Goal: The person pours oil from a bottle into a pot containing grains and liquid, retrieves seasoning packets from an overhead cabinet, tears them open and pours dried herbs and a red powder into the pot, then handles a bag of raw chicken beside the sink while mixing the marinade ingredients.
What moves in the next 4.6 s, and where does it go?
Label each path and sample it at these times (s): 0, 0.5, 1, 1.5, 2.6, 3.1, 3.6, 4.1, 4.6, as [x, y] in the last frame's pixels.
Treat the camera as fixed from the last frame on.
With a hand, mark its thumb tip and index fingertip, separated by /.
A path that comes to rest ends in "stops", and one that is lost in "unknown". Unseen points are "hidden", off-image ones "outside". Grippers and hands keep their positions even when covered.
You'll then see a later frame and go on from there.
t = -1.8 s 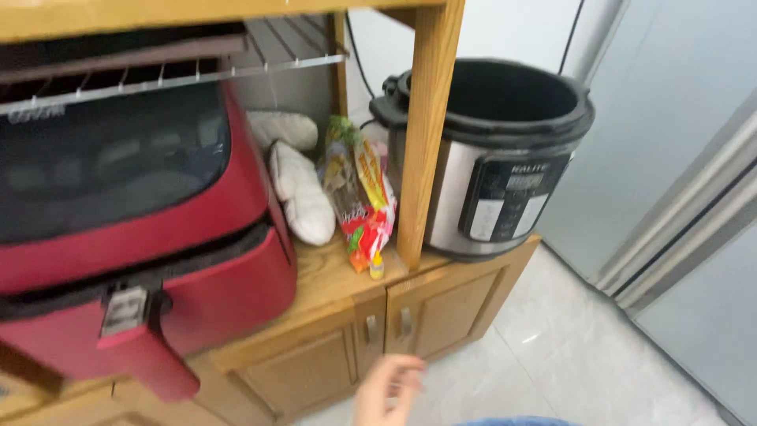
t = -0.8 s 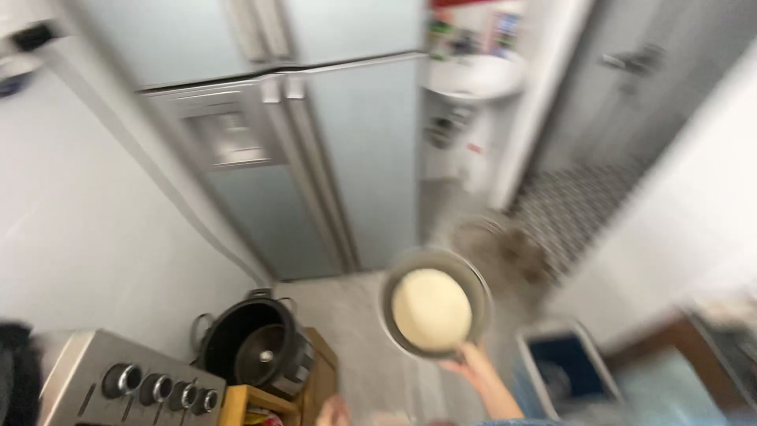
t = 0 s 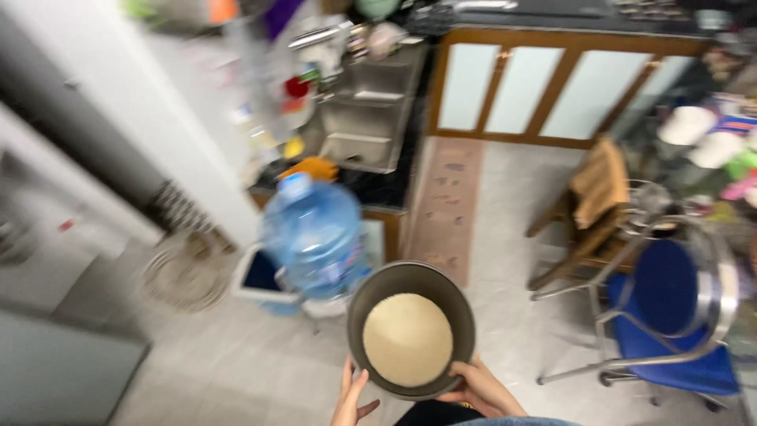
rice cooker inner pot with rice: [410, 330] [518, 240] [483, 187] [461, 106] outside stops
left hand: [360, 370]/[342, 359] [427, 291]/[416, 280] [407, 213]/[405, 219] [445, 133]/[441, 142] unknown
right hand: [448, 366]/[449, 341] [551, 263]/[545, 252] [507, 212]/[503, 205] [492, 103]/[499, 103] outside outside outside outside outside

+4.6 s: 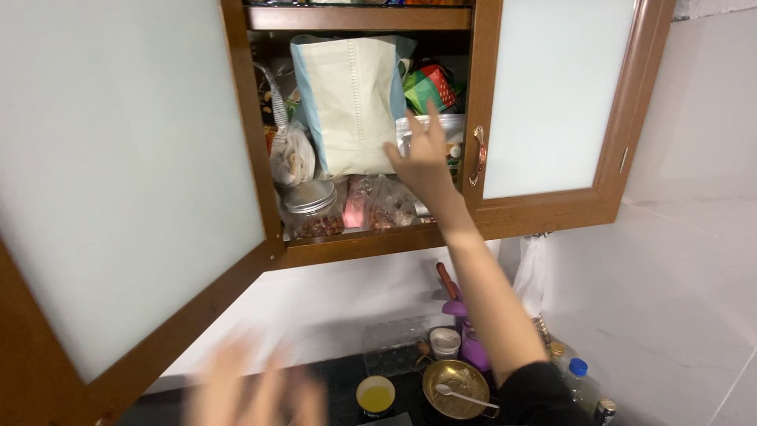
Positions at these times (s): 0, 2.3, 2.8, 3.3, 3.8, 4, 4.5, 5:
resealable pouch of yellow grains: [440, 142] outside outside outside outside outside outside outside
left hand: [281, 398]/[253, 358] outside outside outside outside outside outside outside
right hand: [382, 153]/[413, 121] [363, 371]/[355, 367] outside outside outside outside outside outside

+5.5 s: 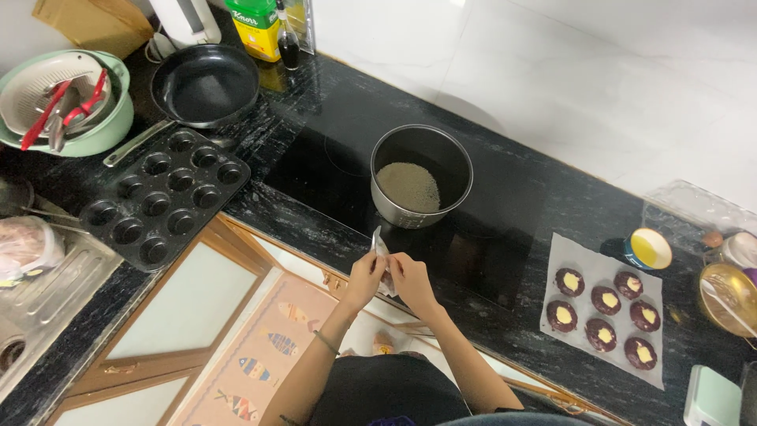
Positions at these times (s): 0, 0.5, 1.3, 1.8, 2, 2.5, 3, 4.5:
resealable pouch of yellow grains: [383, 263] [380, 270] [417, 290] [472, 211] [471, 190] [468, 190] [469, 182] [477, 189]
left hand: [383, 257]/[385, 263] [365, 259]/[355, 265] [398, 270]/[418, 250] [427, 189]/[429, 185] [387, 164]/[388, 160] [370, 184]/[374, 183] [366, 191]/[371, 189] [364, 188]/[368, 186]
right hand: [392, 260]/[389, 261] [405, 257]/[408, 259] [386, 310]/[396, 262] [457, 245]/[487, 197] [471, 222]/[490, 172] [474, 214]/[481, 171] [476, 210]/[483, 168] [478, 220]/[496, 178]

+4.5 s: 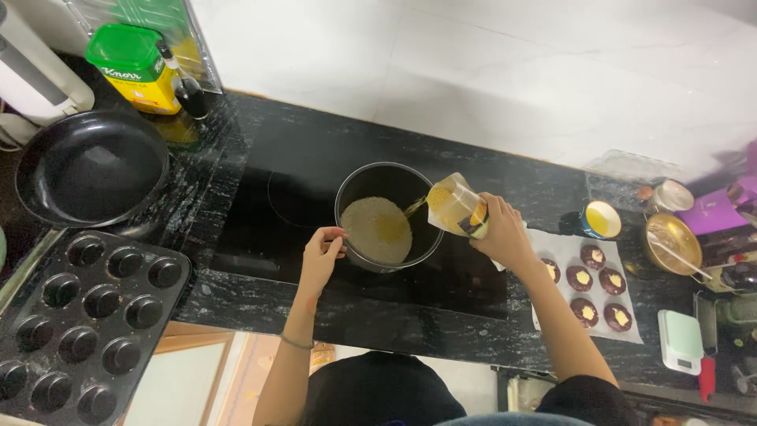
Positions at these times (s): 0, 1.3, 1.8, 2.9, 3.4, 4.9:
resealable pouch of yellow grains: [462, 211] [476, 221] [420, 242] [375, 329] [366, 335] hidden
left hand: [339, 238]/[343, 233] [338, 237]/[343, 231] [396, 228]/[401, 210] [364, 331]/[375, 321] [336, 348]/[345, 344] unknown
right hand: [471, 242]/[480, 196] [466, 241]/[486, 202] [406, 267]/[426, 221] [392, 329]/[386, 317] [397, 358]/[388, 345] unknown

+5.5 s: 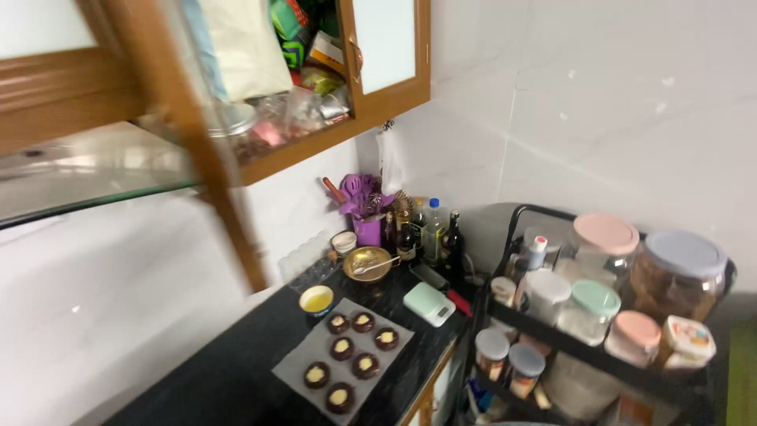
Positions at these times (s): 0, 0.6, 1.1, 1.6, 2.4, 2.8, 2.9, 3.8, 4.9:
right wooden cabinet door with frosted glass: [388, 47] [388, 47] [390, 37] [424, 50] [386, 30] [384, 32] [384, 36] [384, 36] hidden
resealable pouch of yellow grains: hidden [411, 251] [316, 52] [326, 78] stops
cream and light blue tote bag: [240, 47] [240, 47] [240, 47] [240, 47] [238, 48] [251, 45] [254, 48] [310, 86] [253, 414]

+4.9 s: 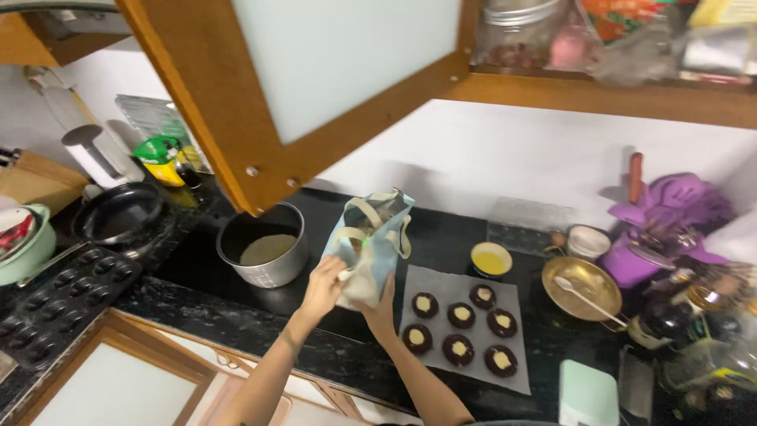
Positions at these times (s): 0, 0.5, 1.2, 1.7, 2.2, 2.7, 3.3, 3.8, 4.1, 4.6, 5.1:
cream and light blue tote bag: [367, 251] [339, 242] [345, 253] [336, 251] [334, 258] [342, 253] [349, 262] [350, 263] [352, 265] [350, 265] [341, 256]
clear packet of dried seeds with white label: hidden [349, 212] [349, 222] [331, 209] [371, 207] [426, 225] [415, 221] stops
left hand: [347, 285]/[346, 277] [334, 287]/[331, 256] [354, 245]/[339, 226] [317, 219]/[319, 213] [343, 240]/[344, 230] [368, 309]/[365, 278] [331, 234]/[331, 222] [367, 263]/[365, 256] [373, 267]/[366, 243] [363, 272]/[354, 251] [354, 280]/[354, 262]
right hand: [355, 303]/[394, 272] [370, 252]/[354, 243] [378, 280]/[372, 273] [368, 268]/[364, 251] [383, 229]/[389, 211] [438, 230]/[432, 231] [384, 277]/[379, 262] [381, 271]/[380, 262] [380, 271]/[378, 256] [379, 273]/[377, 256] [357, 310]/[362, 295]

